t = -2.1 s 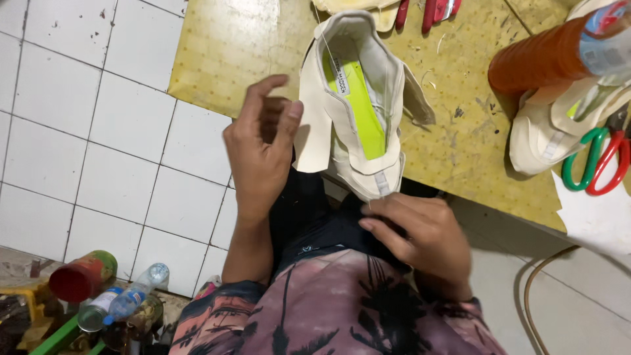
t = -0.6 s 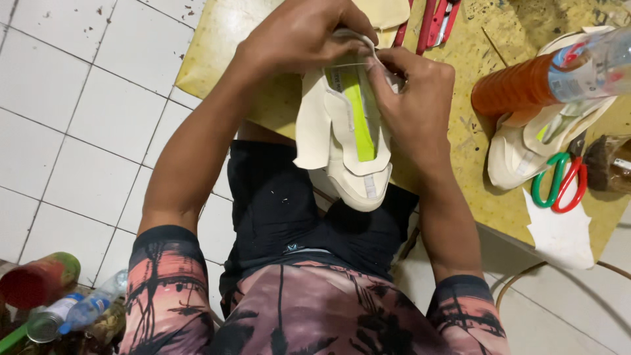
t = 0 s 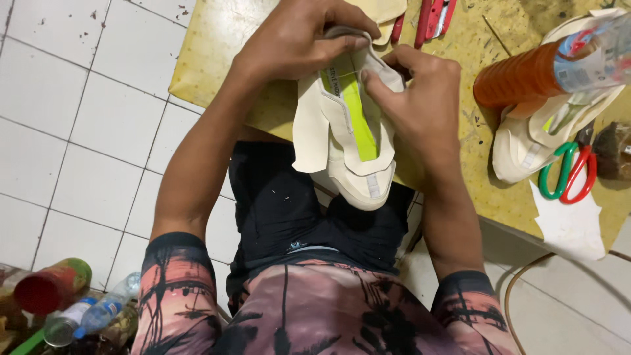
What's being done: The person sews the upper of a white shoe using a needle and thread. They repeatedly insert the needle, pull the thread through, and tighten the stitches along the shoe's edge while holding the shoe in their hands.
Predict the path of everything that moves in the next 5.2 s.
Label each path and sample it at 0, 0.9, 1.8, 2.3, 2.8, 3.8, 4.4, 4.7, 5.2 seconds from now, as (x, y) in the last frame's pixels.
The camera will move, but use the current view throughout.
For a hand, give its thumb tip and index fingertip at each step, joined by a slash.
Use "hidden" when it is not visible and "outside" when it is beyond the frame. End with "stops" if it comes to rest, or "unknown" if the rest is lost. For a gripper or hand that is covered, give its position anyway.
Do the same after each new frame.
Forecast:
white shoe with lime insole: (350, 118) (343, 147) (357, 178) (347, 199) stops
needle and white thread: (348, 74) hidden (369, 220) (306, 162) (315, 169) hidden hidden hidden (340, 213)
left hand: (364, 40)/(376, 34) (342, 188)/(339, 177) (346, 227)/(356, 225) (342, 240)/(348, 239) (354, 252)/(346, 234) (339, 227)/(336, 227) (339, 223)/(337, 225) (340, 222)/(338, 227) (343, 221)/(343, 228)
right hand: (366, 73)/(376, 68) (347, 213)/(356, 184) (378, 231)/(382, 230) (433, 220)/(437, 214) (397, 246)/(396, 229) (353, 233)/(348, 228) (357, 231)/(348, 226) (362, 233)/(348, 226) (365, 232)/(350, 230)

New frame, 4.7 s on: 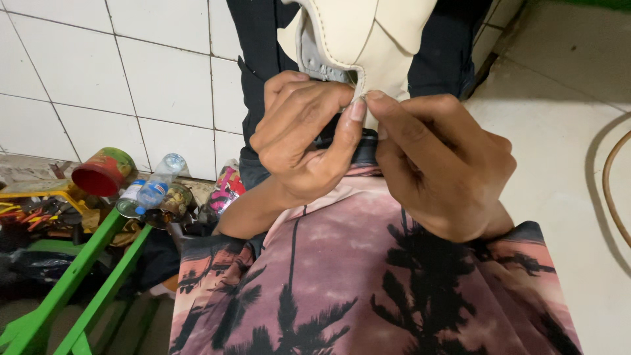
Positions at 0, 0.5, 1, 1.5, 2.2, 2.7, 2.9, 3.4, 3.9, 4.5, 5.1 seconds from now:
white shoe with lime insole: (360, 44) (361, 44) (363, 42) (365, 44) (389, 43) (388, 44) (380, 45) (384, 43) (383, 41) (376, 36) (371, 45)
needle and white thread: hidden (358, 78) (333, 55) (336, 64) (365, 81) (391, 110) outside (389, 106) (375, 126) (392, 109) (501, 89)
left hand: (358, 97)/(356, 106) (364, 94)/(367, 107) (355, 93)/(359, 103) (357, 93)/(357, 104) (391, 122)/(382, 122) (373, 101)/(379, 98) (341, 158)/(348, 162) (374, 114)/(382, 110) (354, 112)/(353, 125) (309, 92)/(335, 102) (280, 66)/(296, 97)
right hand: (405, 109)/(375, 101) (412, 109)/(381, 109) (433, 109)/(367, 83) (401, 104)/(369, 87) (411, 118)/(427, 124) (484, 123)/(430, 128) (467, 126)/(430, 124) (450, 104)/(437, 138) (457, 170)/(437, 180) (404, 146)/(407, 125) (593, 91)/(608, 65)

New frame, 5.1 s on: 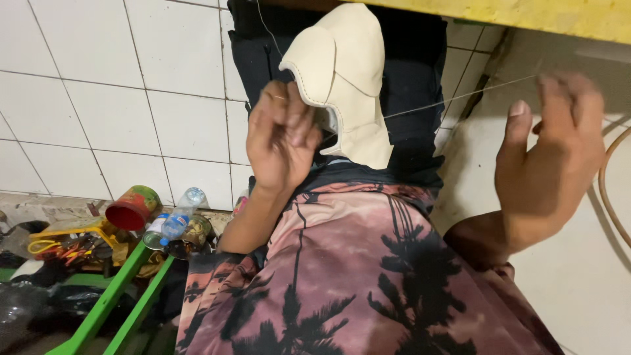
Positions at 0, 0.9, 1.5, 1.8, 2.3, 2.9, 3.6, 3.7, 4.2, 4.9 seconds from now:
needle and white thread: (444, 102) (351, 136) (414, 98) (416, 100) (414, 100) (415, 97) (406, 93) stops
left hand: (273, 100)/(287, 122) (272, 127)/(292, 147) (332, 119)/(324, 132) (329, 132)/(330, 129) (335, 128)/(331, 132) (334, 127)/(332, 126) (352, 136)/(334, 139) (346, 133)/(334, 140) (341, 130)/(335, 139) (342, 130)/(340, 139)
right hand: (529, 98)/(538, 77) (367, 140)/(365, 139) (363, 145)/(350, 150) (358, 153)/(347, 153) (356, 150)/(349, 155) (360, 148)/(349, 153) (391, 157)/(376, 144) (378, 155)/(359, 145) (368, 146)/(355, 135) (372, 143)/(357, 136)

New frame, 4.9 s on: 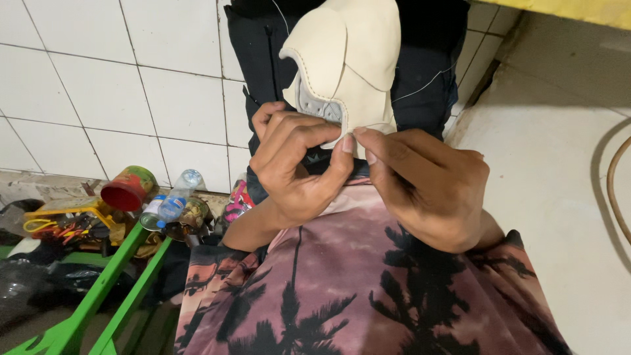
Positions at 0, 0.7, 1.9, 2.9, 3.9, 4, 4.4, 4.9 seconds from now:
white shoe with lime insole: (345, 69) (345, 64) (355, 62) (363, 73) stops
needle and white thread: (419, 90) (417, 86) (423, 84) (338, 103) (378, 131) (378, 131) (366, 132) (351, 143)
left hand: (346, 131)/(344, 140) (350, 130)/(345, 141) (351, 133)/(346, 141) (358, 144)/(363, 140) (363, 133)/(368, 133) (358, 136)/(368, 133) (357, 126)/(367, 130) (378, 132)/(369, 137)
right hand: (379, 144)/(363, 137) (386, 140)/(360, 135) (388, 126)/(358, 128) (385, 127)/(373, 129) (407, 134)/(401, 141) (404, 137)/(397, 139) (417, 154)/(407, 153) (381, 204)/(386, 147)

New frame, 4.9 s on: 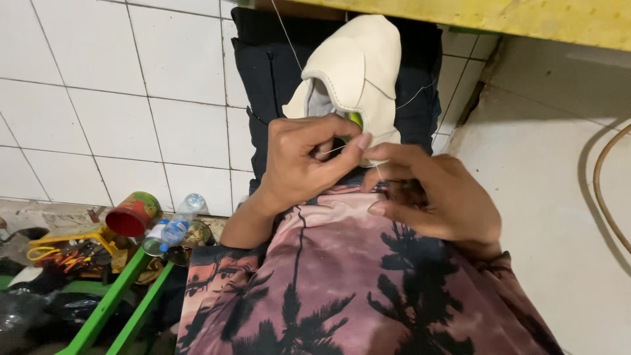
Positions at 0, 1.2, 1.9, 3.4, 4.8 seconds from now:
needle and white thread: (345, 147) (329, 123) (350, 139) (389, 124) (419, 102)
left hand: (367, 133)/(360, 139) (287, 126)/(296, 157) (295, 113)/(308, 136) (337, 124)/(344, 120) (345, 120)/(335, 139)
right hand: (374, 201)/(376, 149) (393, 144)/(398, 134) (477, 117)/(471, 99) (402, 111)/(396, 108) (364, 154)/(357, 151)

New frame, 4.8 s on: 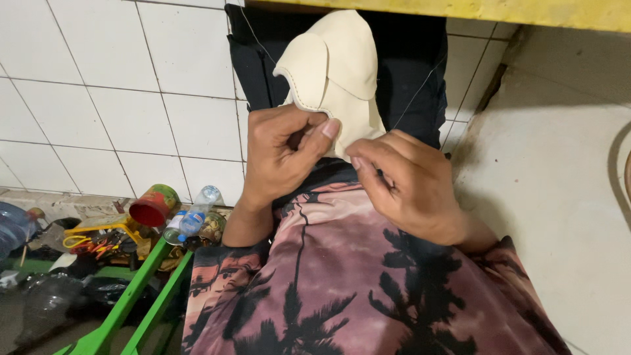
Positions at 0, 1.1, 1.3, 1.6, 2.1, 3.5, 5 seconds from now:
left hand: (335, 122)/(327, 140) (334, 137)/(331, 141) (331, 137)/(331, 139) (292, 117)/(301, 131) (343, 144)/(335, 150) (341, 140)/(338, 149) (340, 139)/(334, 153)
right hand: (357, 155)/(350, 152) (349, 155)/(343, 157) (353, 155)/(347, 153) (439, 127)/(445, 88) (370, 164)/(355, 147) (375, 155)/(354, 143) (361, 135)/(347, 137)

